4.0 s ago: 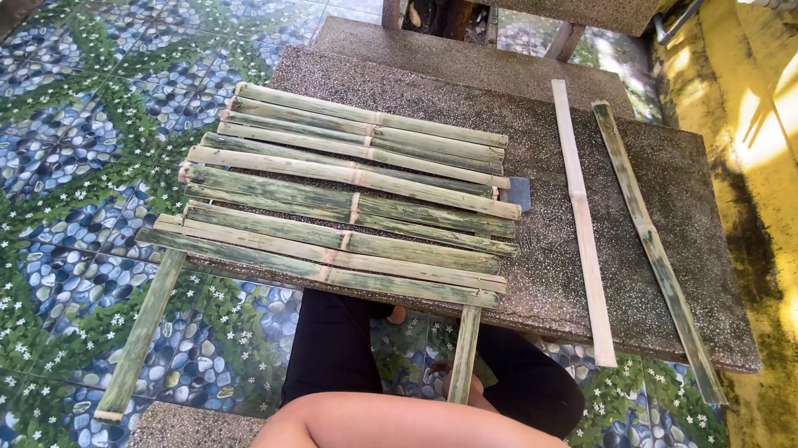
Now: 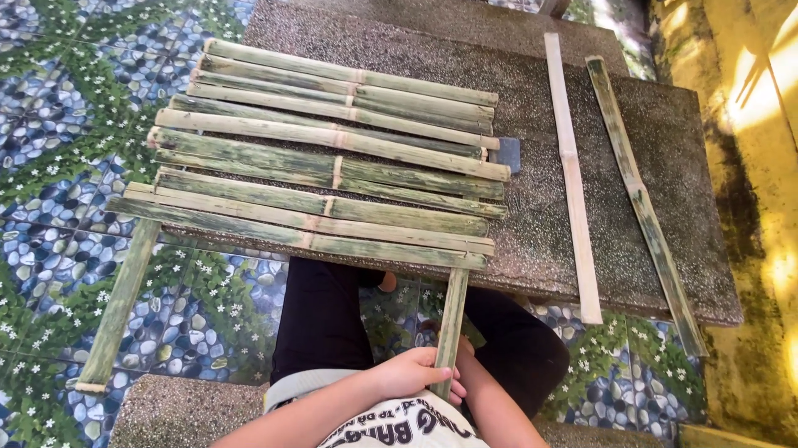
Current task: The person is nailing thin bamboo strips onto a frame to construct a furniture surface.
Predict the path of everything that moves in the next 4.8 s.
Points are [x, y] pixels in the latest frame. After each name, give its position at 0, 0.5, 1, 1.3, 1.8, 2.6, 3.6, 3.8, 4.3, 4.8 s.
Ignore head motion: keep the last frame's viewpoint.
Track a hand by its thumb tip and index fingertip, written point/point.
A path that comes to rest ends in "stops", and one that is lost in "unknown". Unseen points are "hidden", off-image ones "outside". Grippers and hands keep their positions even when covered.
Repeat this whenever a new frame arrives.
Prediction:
bamboo slat panel: [337, 172] [332, 158] [333, 159] [333, 159] [333, 159] [333, 159] [340, 164] [341, 169] [344, 173] [323, 190]
claw hammer with yellow and black handle: hidden hidden [476, 363] [535, 423] [512, 276] [511, 263] [527, 326] [519, 346] [512, 369] [505, 371]
left hand: [451, 370]/[454, 379] [462, 334]/[469, 343] [448, 299]/[433, 312] [447, 186]/[440, 165] [438, 188]/[429, 160] [437, 186]/[425, 159] [451, 242]/[454, 211] [446, 245]/[451, 214] [453, 321]/[469, 336] [416, 357]/[415, 381]

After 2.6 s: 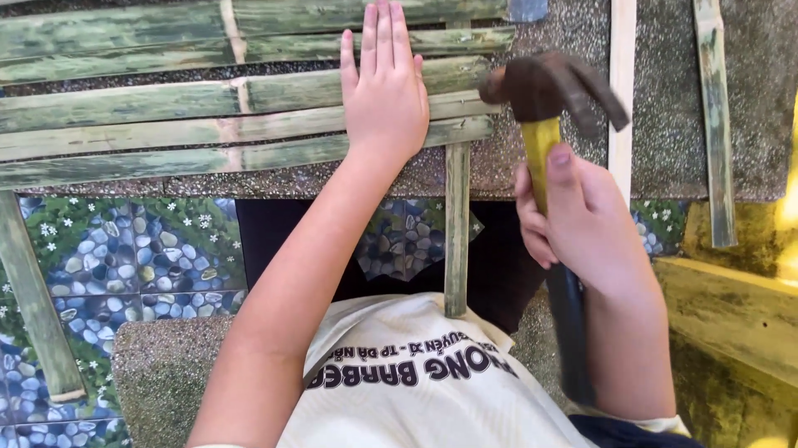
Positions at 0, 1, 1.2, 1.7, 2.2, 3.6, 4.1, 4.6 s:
bamboo slat panel: [233, 31] [239, 48] [244, 58] [251, 65] [222, 109] [205, 138] stops
claw hammer with yellow and black handle: [554, 218] [561, 283] [544, 297] [530, 313] [525, 327] [499, 300] [491, 285] [474, 278]
left hand: [419, 58]/[395, 6] [447, 150]/[450, 101] [439, 153]/[445, 107] [455, 251]/[474, 262] [414, 306]/[415, 326] [385, 125]/[364, 87] [384, 123]/[361, 84] [374, 116]/[347, 84]
right hand: [540, 146]/[517, 209] [563, 225]/[531, 263] [544, 242]/[515, 273] [532, 268]/[504, 298] [529, 281]/[500, 308] [492, 237]/[468, 272] [465, 222]/[459, 265] [456, 227]/[452, 269]

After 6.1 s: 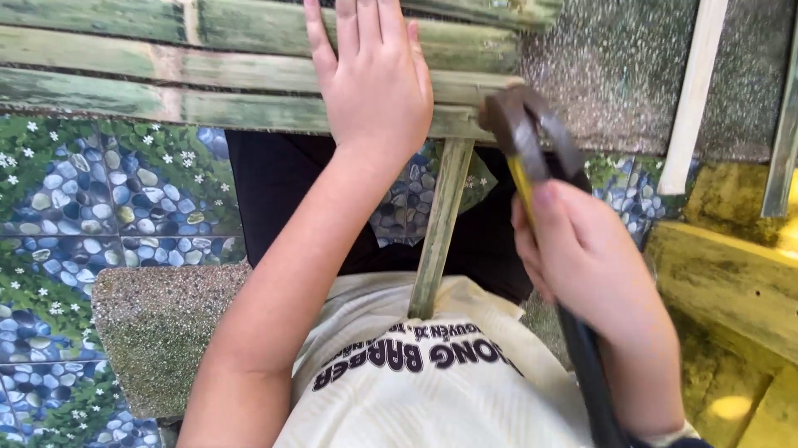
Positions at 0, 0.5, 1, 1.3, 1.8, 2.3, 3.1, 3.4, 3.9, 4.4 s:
claw hammer with yellow and black handle: [555, 255] [542, 247] [534, 252] [533, 244] [530, 243] [555, 252] [539, 259] [518, 242] [549, 259] [550, 256]
left hand: [415, 19]/outside [413, 22]/outside [408, 24]/outside [408, 27]/outside [405, 26]/outside [407, 24]/outside [407, 34]/outside stops
right hand: [538, 180]/[522, 238] [525, 189]/[523, 263] [527, 210]/[513, 258] [519, 194]/[512, 250] [534, 206]/[519, 242] [550, 201]/[530, 249] [525, 203]/[521, 261] [505, 197]/[507, 241] [550, 199]/[523, 245] [533, 204]/[523, 247]

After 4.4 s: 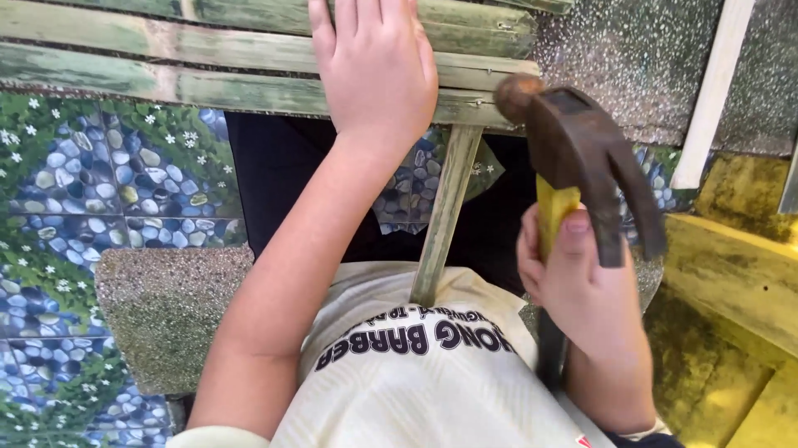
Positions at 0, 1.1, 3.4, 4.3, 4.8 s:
claw hammer with yellow and black handle: [557, 255] [528, 226] [511, 244] [517, 247] [521, 224]
left hand: [417, 19]/outside [413, 23]/outside [403, 24]/[397, 36] [408, 27]/[404, 35] unknown
right hand: [543, 202]/[530, 245] [553, 178]/[519, 233] [511, 182]/[498, 234] [517, 187]/[502, 242] [539, 177]/[514, 228]

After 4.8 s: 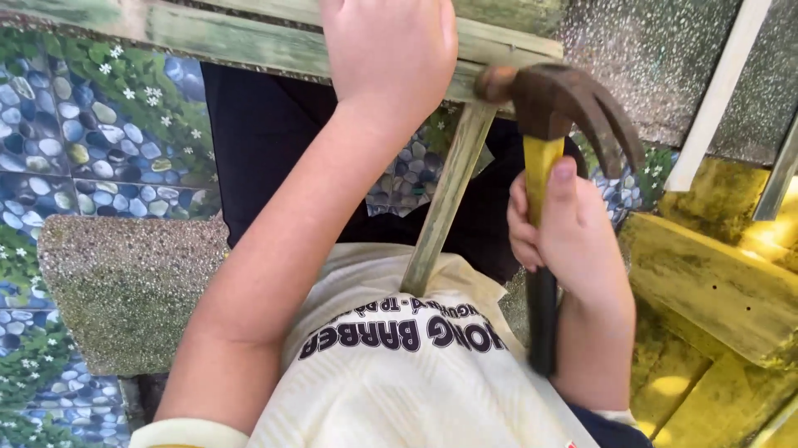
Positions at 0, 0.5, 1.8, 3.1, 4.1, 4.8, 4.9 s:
bamboo slat panel: [143, 10] [143, 10] outside outside outside outside outside
claw hammer with yellow and black handle: [542, 218] [552, 213] [510, 280] [512, 270] [508, 268] stops
right hand: [573, 170]/[530, 221] [578, 156]/[536, 216] [505, 246]/[500, 278] [510, 235]/[496, 267] [507, 232]/[491, 264] stops

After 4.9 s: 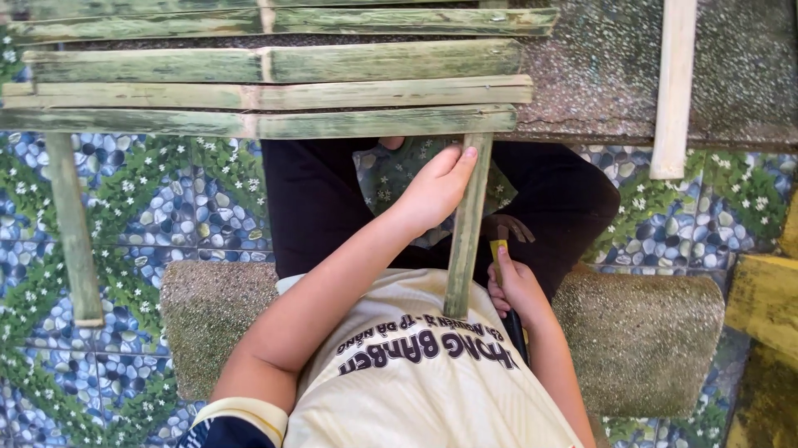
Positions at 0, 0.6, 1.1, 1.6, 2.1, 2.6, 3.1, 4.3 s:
bamboo slat panel: [266, 12] [272, 4] outside outside outside outside outside outside
claw hammer with yellow and black handle: [505, 280] [501, 304] [497, 272] [503, 276] [535, 311] [490, 292] [562, 240] [654, 151]
left hand: [469, 151]/[477, 159] [482, 173]/[496, 177] [476, 165]/[490, 173] [470, 169]/[483, 177] [26, 138]/outside [12, 112]/[82, 141] [29, 138]/[102, 166] [189, 159]/[239, 176]
right hand: [501, 245]/[490, 280] [479, 232]/[488, 275] [493, 235]/[481, 273] [497, 234]/[485, 271] [515, 278]/[520, 295] [465, 259]/[454, 252] [531, 207]/[515, 210] [581, 123]/[604, 119]

